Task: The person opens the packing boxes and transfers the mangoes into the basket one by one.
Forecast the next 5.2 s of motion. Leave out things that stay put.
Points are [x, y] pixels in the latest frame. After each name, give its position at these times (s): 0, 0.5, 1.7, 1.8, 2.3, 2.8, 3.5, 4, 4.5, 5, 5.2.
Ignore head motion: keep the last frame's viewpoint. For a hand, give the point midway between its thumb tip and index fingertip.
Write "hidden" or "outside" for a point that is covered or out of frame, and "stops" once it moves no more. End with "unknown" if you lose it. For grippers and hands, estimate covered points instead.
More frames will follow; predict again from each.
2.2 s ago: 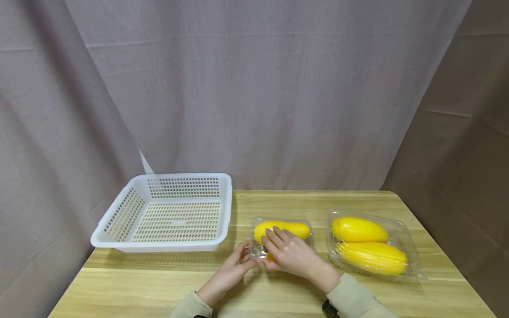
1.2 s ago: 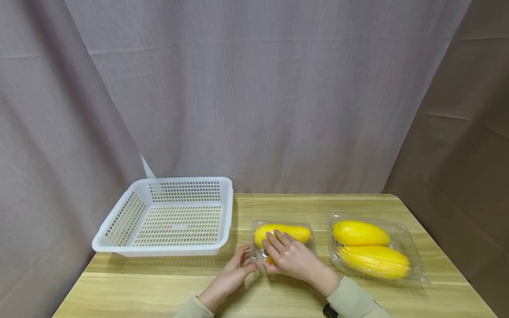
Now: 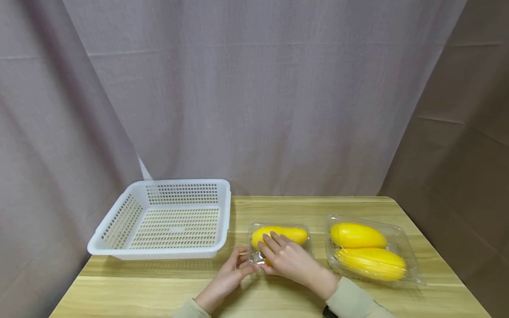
right hand: [269, 253] [268, 251] [290, 250] [293, 251] [302, 251] [304, 250] [305, 246] [305, 243] [305, 236] [307, 207] [308, 199]

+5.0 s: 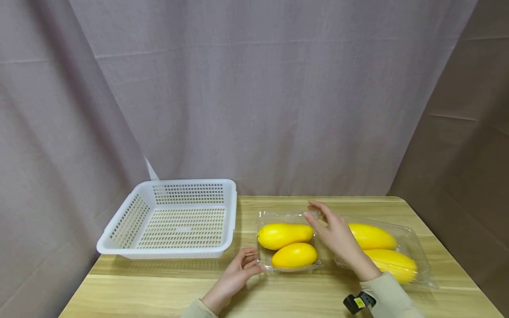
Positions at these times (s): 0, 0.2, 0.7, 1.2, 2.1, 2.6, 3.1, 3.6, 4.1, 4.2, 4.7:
right hand: [314, 207] [315, 199] [316, 196] [317, 200] [314, 209] [315, 213] [316, 212] [321, 226] [321, 231] stops

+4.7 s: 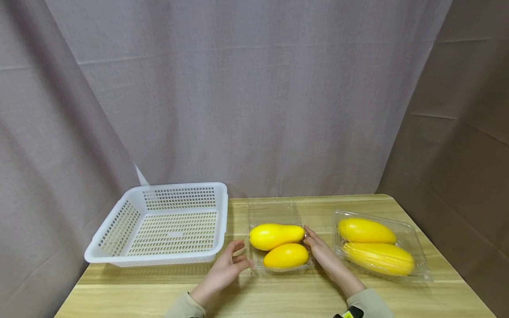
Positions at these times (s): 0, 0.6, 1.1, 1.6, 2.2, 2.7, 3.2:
long curved yellow mango: [276, 236] [276, 236] [276, 235] [277, 234] [277, 233] [278, 228] [279, 211]
left hand: [257, 248] [267, 235] [277, 232] [277, 233] [278, 232] [280, 226] [279, 209]

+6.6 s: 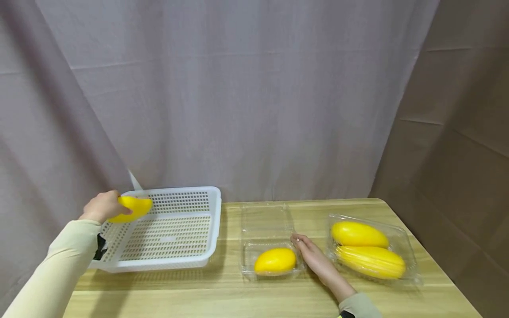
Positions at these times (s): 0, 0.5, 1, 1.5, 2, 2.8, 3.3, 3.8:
long curved yellow mango: [128, 208] [128, 220] [129, 221] [133, 226] [137, 224] [135, 226] [139, 224] [139, 224]
left hand: [135, 207] [137, 215] [139, 218] [143, 224] [144, 226] [143, 221] [152, 211] [180, 198]

